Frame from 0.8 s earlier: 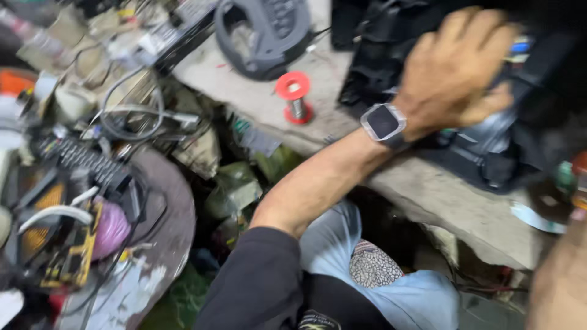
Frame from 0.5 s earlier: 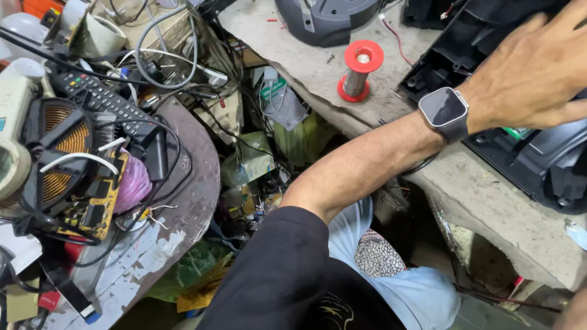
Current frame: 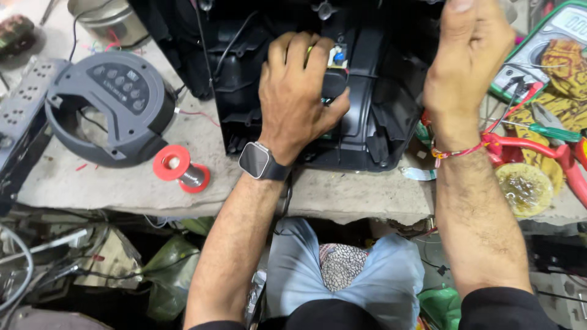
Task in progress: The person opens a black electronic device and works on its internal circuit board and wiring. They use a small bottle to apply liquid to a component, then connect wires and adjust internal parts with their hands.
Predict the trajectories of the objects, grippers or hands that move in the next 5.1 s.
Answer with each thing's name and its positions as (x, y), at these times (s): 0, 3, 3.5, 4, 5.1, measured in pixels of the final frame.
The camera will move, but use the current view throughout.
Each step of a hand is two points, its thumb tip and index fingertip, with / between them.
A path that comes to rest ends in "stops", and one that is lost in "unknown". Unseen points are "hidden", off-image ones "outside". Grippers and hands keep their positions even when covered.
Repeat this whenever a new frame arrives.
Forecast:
black plastic speaker housing with circuit boards: (330, 78) hidden (338, 90) (337, 84) (337, 84)
small white glue bottle: hidden outside (440, 88) (381, 143) (373, 159)

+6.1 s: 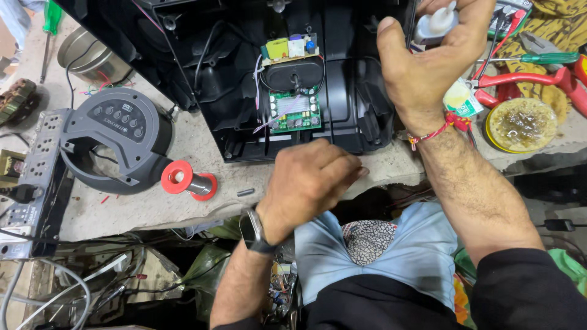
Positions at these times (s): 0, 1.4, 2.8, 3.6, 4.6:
black plastic speaker housing with circuit boards: (292, 69) hidden (307, 67) (304, 70) (302, 79)
small white glue bottle: (433, 27) hidden (442, 55) (434, 61) (350, 84)
left hand: (355, 173)/(353, 163) (151, 128)/(151, 126) (335, 69)/(311, 33) (345, 85)/(296, 39) (328, 91)/(261, 15)

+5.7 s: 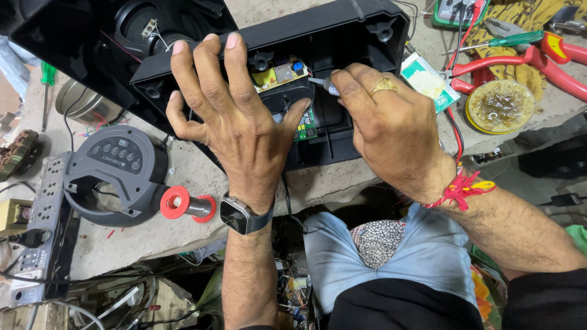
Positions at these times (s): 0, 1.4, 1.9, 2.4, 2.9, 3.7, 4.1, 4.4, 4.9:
small white glue bottle: (334, 86) (330, 83) (329, 73) (320, 70) (328, 67) (490, 23) (449, 33) (428, 38) (430, 40)
left hand: (308, 105)/(234, 52) (303, 106)/(232, 51) (303, 106)/(235, 52) (302, 106)/(236, 57) (304, 106)/(233, 57) (290, 112)/(225, 61) (271, 123)/(224, 55) (269, 126)/(227, 47) (263, 129)/(227, 50)
right hand: (348, 97)/(337, 72) (352, 94)/(334, 71) (332, 85)/(343, 51) (331, 80)/(335, 50) (327, 80)/(337, 46) (469, 40)/(489, 29) unknown

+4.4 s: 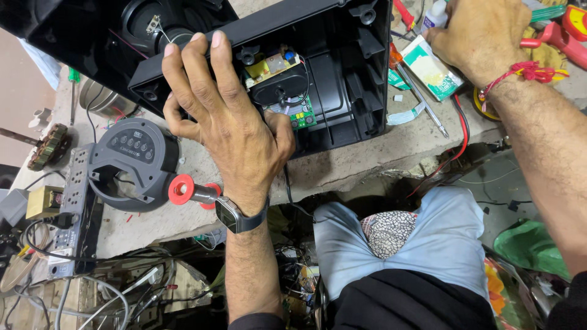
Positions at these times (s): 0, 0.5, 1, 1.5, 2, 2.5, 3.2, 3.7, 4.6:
left hand: (266, 116)/(217, 40) (260, 118)/(217, 43) (241, 129)/(216, 50) (234, 122)/(217, 44) (239, 126)/(218, 48) (254, 127)/(219, 49) (261, 119)/(217, 49) (255, 124)/(217, 50) (260, 122)/(219, 41)
right hand: (425, 33)/(448, 13) (456, 20)/(477, 4) (308, 120)/(320, 79) (302, 107)/(315, 66) (302, 104)/(309, 65) (300, 100)/(307, 68) stops

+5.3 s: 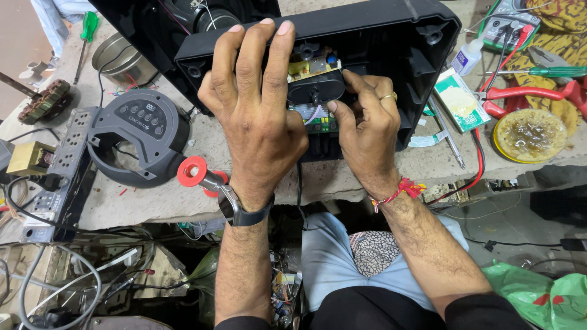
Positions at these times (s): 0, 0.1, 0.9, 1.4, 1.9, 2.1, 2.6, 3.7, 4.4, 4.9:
left hand: (273, 109)/(282, 30) (272, 108)/(283, 30) (277, 107)/(283, 27) (279, 109)/(282, 27) (276, 107)/(281, 26) (275, 109)/(282, 29) (280, 112)/(281, 31) (327, 93)/(294, 49) (313, 81)/(297, 47) (318, 85)/(293, 53)
right hand: (332, 103)/(344, 74) (331, 104)/(344, 74) (329, 104)/(344, 74) (329, 106)/(352, 74) (335, 110)/(365, 75) (338, 110)/(362, 82) (338, 107)/(359, 86) (354, 106)/(365, 87) (335, 70)/(333, 54) (315, 63)/(317, 57)

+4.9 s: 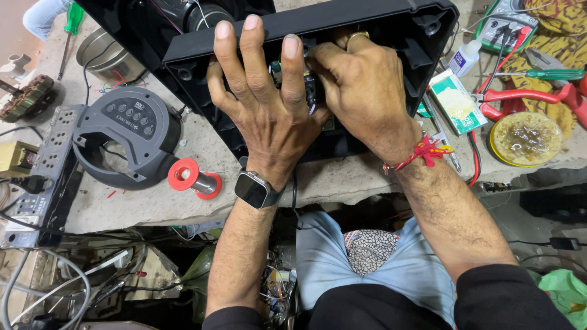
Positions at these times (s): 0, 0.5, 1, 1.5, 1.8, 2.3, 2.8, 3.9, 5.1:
left hand: (314, 84)/(288, 53) (317, 87)/(284, 53) (314, 83)/(287, 50) (317, 83)/(295, 50) (317, 85)/(297, 50) (325, 89)/(294, 49) (321, 92)/(292, 54) (323, 93)/(293, 52) (321, 94)/(281, 43)
right hand: (311, 62)/(313, 56) (324, 66)/(311, 55) (322, 63)/(313, 53) (350, 62)/(322, 47) (358, 62)/(347, 36) (368, 72)/(369, 56) (359, 76)/(362, 66) (351, 90)/(362, 65) (354, 82)/(356, 65)

